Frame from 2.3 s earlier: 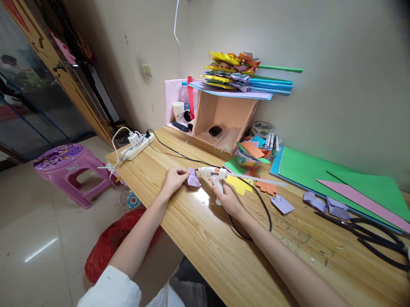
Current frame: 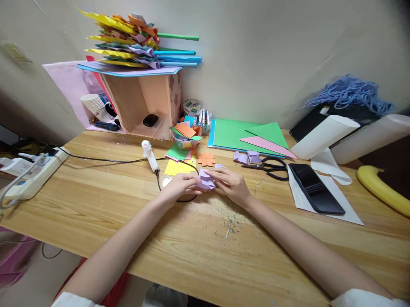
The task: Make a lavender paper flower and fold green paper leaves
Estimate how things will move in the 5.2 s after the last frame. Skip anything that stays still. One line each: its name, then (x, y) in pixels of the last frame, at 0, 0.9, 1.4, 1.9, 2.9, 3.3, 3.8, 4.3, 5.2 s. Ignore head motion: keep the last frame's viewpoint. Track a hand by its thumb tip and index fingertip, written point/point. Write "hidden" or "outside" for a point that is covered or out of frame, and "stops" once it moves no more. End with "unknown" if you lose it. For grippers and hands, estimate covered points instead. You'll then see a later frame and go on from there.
white hot glue gun: (150, 155) (150, 155) (150, 155) (150, 155) (150, 155) (150, 155) (150, 155) (150, 155) (154, 170)
folded lavender paper piece: (206, 180) (206, 181) (204, 182) (205, 182) (206, 188) (210, 175) (203, 174) (144, 180) (134, 187)
left hand: (204, 180)/(207, 183) (200, 174)/(206, 180) (203, 175)/(205, 180) (203, 177)/(201, 185) (205, 186)/(204, 193) (215, 195)/(209, 186) (199, 171)/(198, 168) (137, 176)/(139, 178) (125, 185)/(128, 186)
right hand: (215, 180)/(204, 172) (213, 184)/(204, 182) (214, 184)/(202, 176) (209, 180)/(208, 180) (207, 182)/(209, 184) (217, 172)/(219, 173) (210, 175)/(214, 178) (163, 160)/(168, 156) (152, 174)/(156, 183)

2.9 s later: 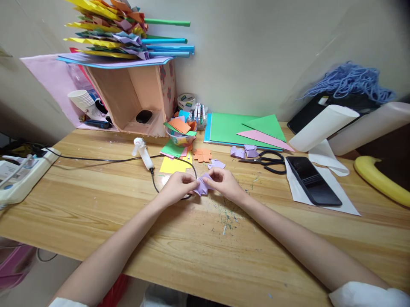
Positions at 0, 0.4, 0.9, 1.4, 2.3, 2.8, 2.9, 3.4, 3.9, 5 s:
white hot glue gun: (143, 153) (143, 153) (143, 153) (143, 153) (148, 169) (147, 169) (147, 169) (149, 169) (149, 167) (144, 153)
folded lavender paper piece: (202, 185) (206, 172) (198, 172) (138, 180) (128, 187) (129, 187) (130, 187) (129, 187) (126, 186) (192, 176)
left hand: (201, 183)/(200, 190) (210, 193)/(205, 183) (194, 168)/(193, 165) (130, 176)/(132, 177) (119, 185)/(122, 186) (120, 185)/(122, 186) (121, 185)/(123, 186) (120, 185)/(122, 186) (117, 185)/(120, 185) (184, 167)/(184, 163)
right hand: (203, 180)/(205, 181) (213, 168)/(215, 169) (205, 172)/(209, 175) (157, 158)/(162, 154) (145, 173)/(150, 182) (145, 175)/(151, 182) (146, 175)/(151, 183) (146, 174)/(153, 182) (146, 173)/(152, 181) (204, 160)/(193, 173)

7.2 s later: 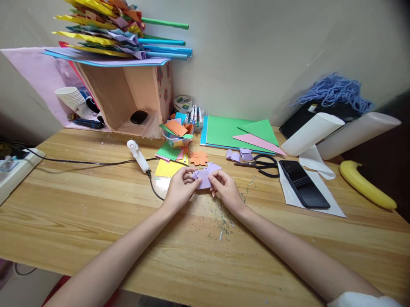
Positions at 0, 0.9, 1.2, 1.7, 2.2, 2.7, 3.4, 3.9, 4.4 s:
folded lavender paper piece: (233, 155) (233, 155) (233, 155) (233, 155) (233, 155) (233, 155) (235, 152) (169, 190) (121, 189)
left hand: (203, 180)/(197, 170) (205, 181)/(199, 172) (204, 180)/(197, 171) (205, 182)/(199, 173) (202, 178)/(197, 172) (198, 172)/(196, 171) (197, 171)/(196, 170) (167, 176)/(169, 173) (110, 182)/(113, 178)
right hand: (209, 175)/(211, 182) (205, 179)/(207, 183) (208, 177)/(207, 182) (206, 178)/(208, 184) (208, 178)/(209, 181) (229, 158)/(227, 162) (246, 152)/(247, 150) (173, 178)/(173, 172) (136, 166)/(136, 164)

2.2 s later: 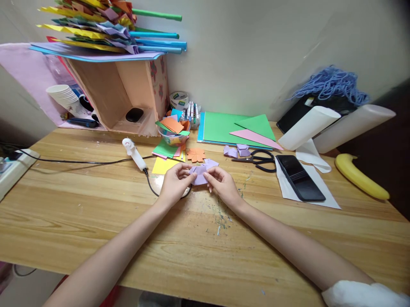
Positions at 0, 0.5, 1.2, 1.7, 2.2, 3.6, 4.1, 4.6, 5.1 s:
white hot glue gun: (135, 153) (135, 153) (135, 153) (135, 153) (133, 153) (133, 179) (133, 179) (136, 175) (131, 157)
folded lavender paper piece: (230, 151) (230, 151) (233, 148) (163, 190) (111, 191) (115, 191) (115, 192) (113, 190) (131, 195)
left hand: (199, 174)/(194, 169) (195, 169)/(193, 168) (194, 168)/(193, 167) (163, 174)/(165, 171) (106, 182)/(109, 178) (108, 184)/(110, 182) (107, 185)/(109, 182) (106, 184)/(107, 182) (129, 187)/(128, 185)
right hand: (204, 174)/(206, 178) (226, 154)/(224, 158) (243, 148)/(243, 146) (169, 175)/(169, 169) (132, 164)/(132, 163) (136, 190)/(131, 187) (136, 190)/(132, 188) (139, 185)/(138, 186) (136, 165)/(139, 162)

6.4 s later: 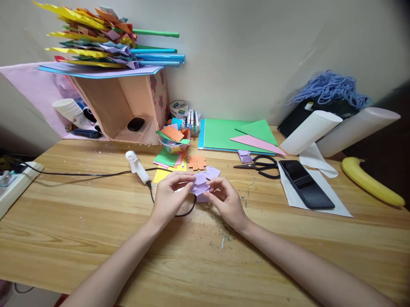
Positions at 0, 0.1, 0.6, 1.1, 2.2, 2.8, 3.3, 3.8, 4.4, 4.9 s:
folded lavender paper piece: (201, 185) (201, 186) (201, 193) (202, 196) (203, 193) (199, 190) (201, 188) (195, 200) (133, 200) (112, 194)
left hand: (194, 183)/(197, 178) (194, 184)/(196, 179) (197, 189)/(200, 184) (200, 191)/(201, 186) (201, 192)/(200, 183) (195, 187)/(194, 176) (194, 193)/(197, 183) (200, 190)/(199, 192) (134, 190)/(138, 192) (106, 188)/(110, 189)
right hand: (205, 193)/(208, 187) (208, 192)/(210, 189) (204, 189)/(206, 193) (203, 190)/(206, 196) (202, 193)/(205, 196) (209, 186)/(205, 187) (209, 186)/(212, 179) (205, 193)/(203, 192) (183, 181)/(185, 185) (135, 179)/(134, 177)

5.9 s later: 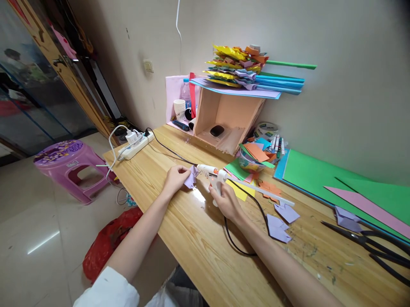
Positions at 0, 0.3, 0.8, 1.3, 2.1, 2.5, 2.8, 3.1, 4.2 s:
white hot glue gun: (213, 176) (213, 176) (212, 176) (212, 176) (208, 160) (213, 161) stops
folded lavender paper piece: (190, 177) (190, 178) (190, 177) (188, 176) (215, 205) (286, 227) (324, 242) (284, 220) (295, 226)
left hand: (190, 172)/(191, 173) (190, 172)/(191, 173) (189, 172)/(190, 173) (187, 170)/(188, 171) (219, 193)/(213, 199) (301, 214)/(288, 218) (342, 234)/(328, 237) (292, 211)/(286, 214) (311, 240)/(300, 237)
right hand: (210, 186)/(215, 195) (210, 187)/(216, 196) (210, 187)/(214, 195) (209, 187)/(215, 195) (206, 170)/(212, 167) unknown

